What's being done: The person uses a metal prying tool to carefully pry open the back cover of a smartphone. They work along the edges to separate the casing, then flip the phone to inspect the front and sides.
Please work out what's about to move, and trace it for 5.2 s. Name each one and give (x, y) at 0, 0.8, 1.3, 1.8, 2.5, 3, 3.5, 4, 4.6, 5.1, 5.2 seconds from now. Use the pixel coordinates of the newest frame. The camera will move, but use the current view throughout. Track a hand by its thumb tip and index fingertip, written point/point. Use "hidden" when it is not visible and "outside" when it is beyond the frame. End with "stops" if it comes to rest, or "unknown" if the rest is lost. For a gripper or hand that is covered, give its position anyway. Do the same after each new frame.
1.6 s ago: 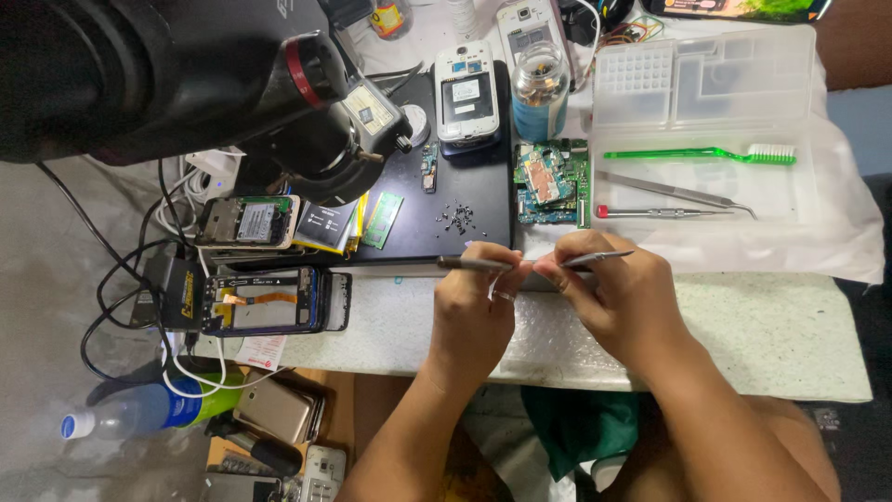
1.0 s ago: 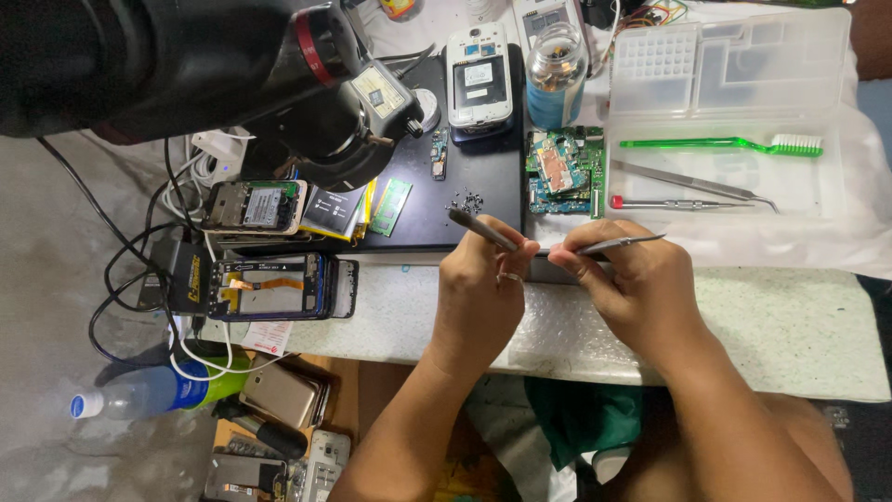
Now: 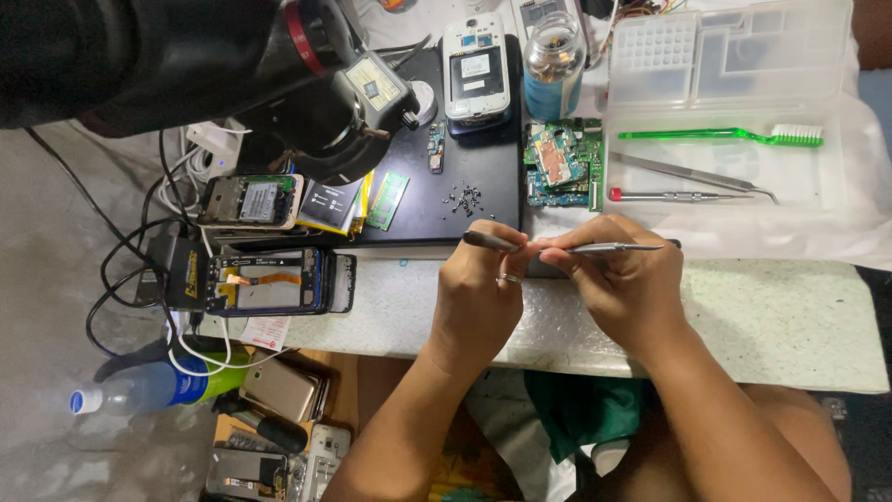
black smartphone: (599, 257) (595, 265) (594, 268) (595, 270) (598, 273) (600, 273) (600, 275) (604, 275) (598, 274) stops
metal prying tool: (601, 248) (601, 254) (601, 259) (602, 265) (598, 266) (599, 266) (596, 266) (593, 268) (595, 265) (867, 236) (856, 269)
metal-handled small brush: (496, 244) (433, 256) (461, 296) (495, 280) (477, 270) (499, 240) (511, 245) (504, 248) (466, 250) stops
left hand: (525, 244)/(517, 240) (497, 251)/(483, 246) (514, 267)/(501, 260) (516, 266)/(516, 255) (519, 259)/(509, 254) (529, 254)/(517, 253) (517, 264)/(520, 255) (531, 253)/(521, 255) (523, 249)/(506, 255) (524, 254)/(512, 254) (526, 254)/(513, 252)
right hand: (550, 250)/(555, 245) (545, 254)/(560, 246) (543, 256)/(561, 250) (544, 265)/(559, 259) (544, 267)/(561, 261) (542, 265)/(561, 262) (540, 265)/(559, 262) (542, 267)/(557, 264) (541, 266)/(560, 265) (849, 218)/(843, 223) (812, 239)/(800, 250)

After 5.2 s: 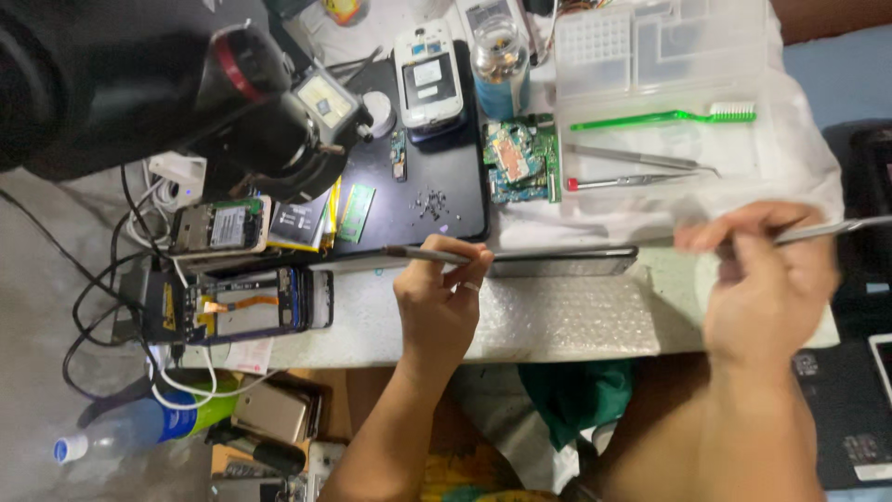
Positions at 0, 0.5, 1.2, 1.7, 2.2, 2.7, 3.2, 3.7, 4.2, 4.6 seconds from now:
metal prying tool: (797, 234) (778, 234) (713, 262) (691, 274) (686, 279) (649, 296) (649, 279) (651, 279) (669, 277) (700, 261)
metal-handled small brush: (432, 257) (428, 260) (432, 277) (432, 311) (419, 301) (499, 310) (392, 264) (385, 254) (528, 289) (535, 274)
left hand: (488, 252)/(474, 251) (486, 252)/(474, 248) (491, 264)/(481, 260) (486, 282)/(470, 276) (480, 276)/(467, 270) (474, 297)/(489, 281) (462, 265)/(452, 260) (431, 252)/(428, 248) (586, 282)/(572, 272) (589, 270)/(576, 260)
right hand: (755, 209)/(745, 221) (734, 230)/(716, 230) (648, 270)/(651, 265) (634, 281)/(634, 271) (626, 280)/(631, 270) (608, 288)/(612, 266) (605, 275)/(615, 260) (606, 274)/(616, 262) (615, 281)/(620, 262) (644, 260)/(631, 259)

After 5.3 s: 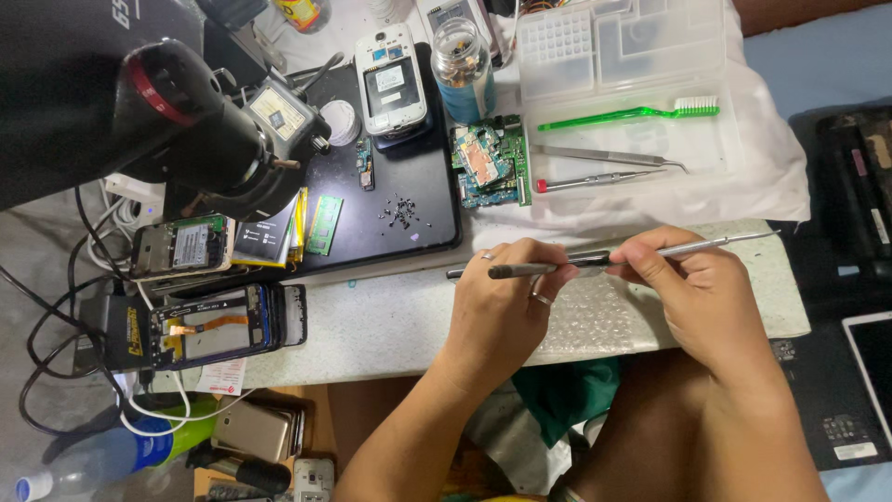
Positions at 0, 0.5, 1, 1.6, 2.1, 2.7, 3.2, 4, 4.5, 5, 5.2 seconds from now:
black smartphone: (532, 265) (539, 272) (536, 282) (536, 287) (537, 288) (534, 287) (535, 286) (532, 285) (536, 288) (536, 291) (528, 295)
metal prying tool: (686, 248) (691, 254) (697, 263) (699, 269) (701, 274) (719, 264) (727, 255) (709, 257) (686, 273) (677, 278) (671, 276)
metal-handled small brush: (525, 269) (498, 269) (507, 298) (508, 324) (511, 337) (520, 348) (524, 352) (523, 339) (531, 362) (535, 375) (536, 409)
left hand: (574, 271)/(558, 260) (547, 271)/(531, 270) (549, 290)/(535, 290) (552, 301)/(539, 301) (557, 309)/(544, 309) (554, 312)/(544, 309) (554, 313)/(546, 308) (554, 304)/(543, 300) (553, 322)/(552, 312) (551, 327)/(552, 314) (558, 345)/(546, 332)
right hand: (631, 249)/(619, 260) (634, 255)/(622, 263) (636, 266)/(626, 269) (638, 273)/(628, 273) (638, 275)/(628, 276) (658, 266)/(643, 270) (669, 255)/(654, 266) (656, 262)/(642, 276) (638, 286)/(628, 283) (639, 293)/(627, 289) (633, 292)/(624, 299)

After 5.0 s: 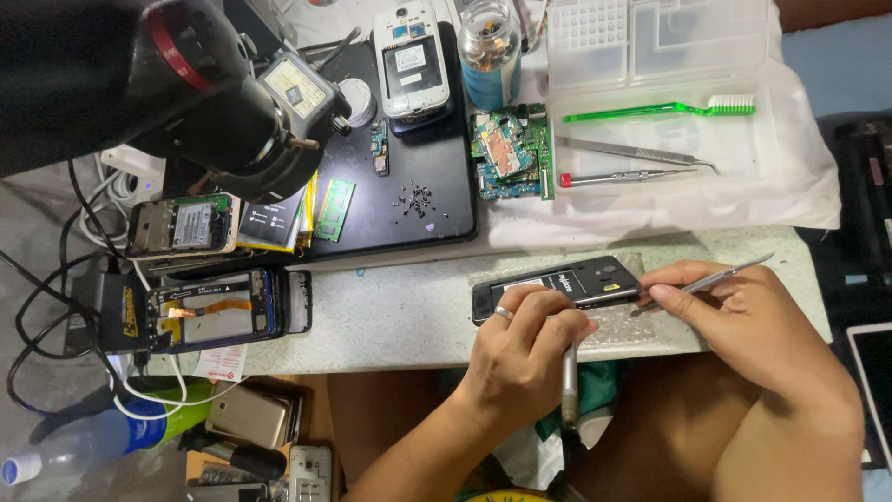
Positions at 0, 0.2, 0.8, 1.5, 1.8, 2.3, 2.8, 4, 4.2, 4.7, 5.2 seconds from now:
metal prying tool: (702, 283) (698, 281) (692, 272) (690, 270) (691, 268) (690, 268) (677, 234) (674, 226) (599, 249) (426, 300) (407, 302)
metal-handled small brush: (570, 382) (568, 418) (569, 433) (563, 430) (563, 427) (560, 418) (550, 423) (677, 116) (663, 116) stops
left hand: (580, 330)/(584, 317) (585, 349)/(575, 335) (575, 364)/(567, 366) (578, 364)/(561, 377) (575, 367)/(563, 378) (571, 365)/(575, 375) (562, 365)/(565, 368) (644, 113)/(651, 102) (651, 237)/(672, 210) (411, 309)/(400, 301) (429, 298)/(410, 300)
right hand: (662, 296)/(649, 292) (657, 296)/(645, 301) (657, 284)/(643, 296) (655, 282)/(643, 298) (659, 277)/(645, 291) (656, 276)/(645, 292) (667, 253)/(669, 281) (686, 234)/(648, 244) (665, 236)/(645, 259) (591, 326)/(589, 252) (579, 339)/(578, 253)

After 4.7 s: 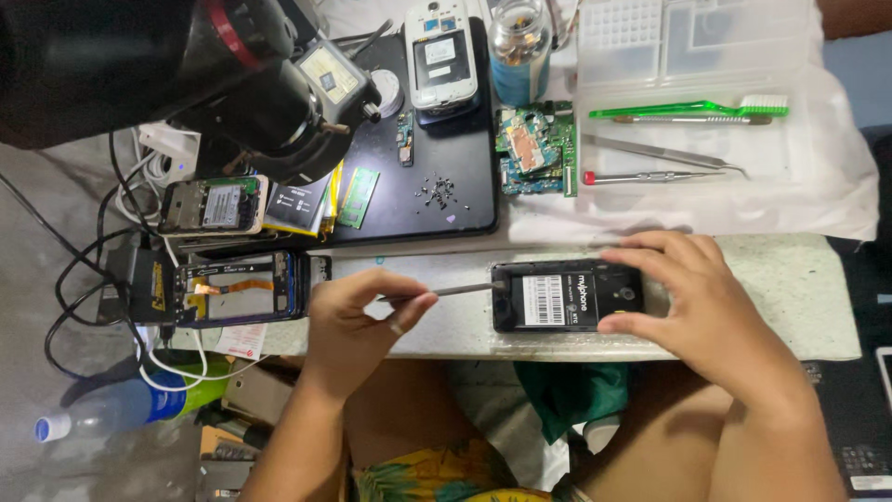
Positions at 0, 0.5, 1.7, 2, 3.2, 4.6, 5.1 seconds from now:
metal prying tool: (446, 291) (426, 293) (468, 292) (467, 300) (466, 298) (466, 321) (486, 340)
left hand: (431, 299)/(421, 291) (448, 291)/(429, 292) (498, 281)/(496, 277) (494, 283)/(492, 280) (497, 284)/(495, 284) (486, 306)/(489, 297) (516, 314)/(519, 305)
right hand: (606, 329)/(609, 256) (594, 342)/(598, 257) (594, 345)/(595, 262) (596, 344)/(593, 263) stops

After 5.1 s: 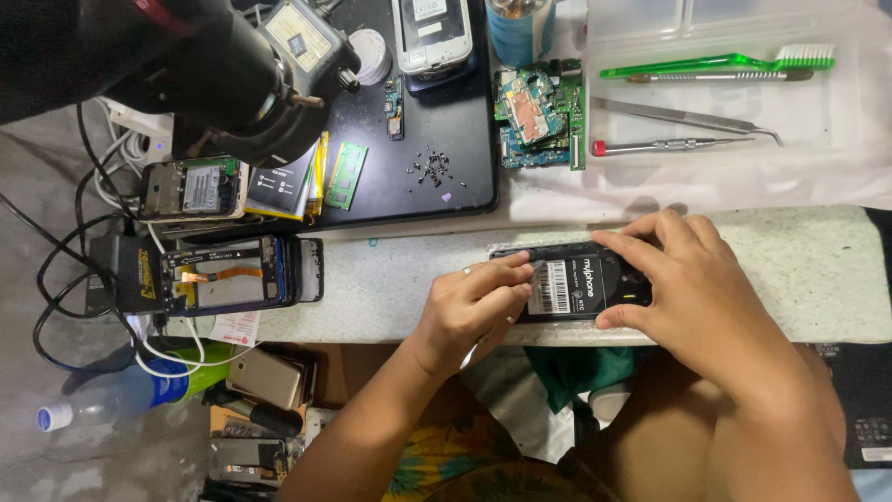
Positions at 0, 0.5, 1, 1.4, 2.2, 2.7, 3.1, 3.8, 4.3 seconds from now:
black smartphone: (571, 282) (571, 282) (570, 278) (571, 276) (566, 264) stops
metal prying tool: (486, 328) (501, 339) (490, 321) (467, 326) (502, 334) (507, 322) (536, 265) (545, 379) (453, 296)
left hand: (519, 298)/(522, 289) (527, 303)/(526, 296) (528, 286)/(527, 281) (512, 311)/(506, 295) (543, 320)/(535, 319) (542, 316)/(541, 312) (552, 286)/(547, 272) (564, 341)/(552, 344) (491, 299)/(481, 289)

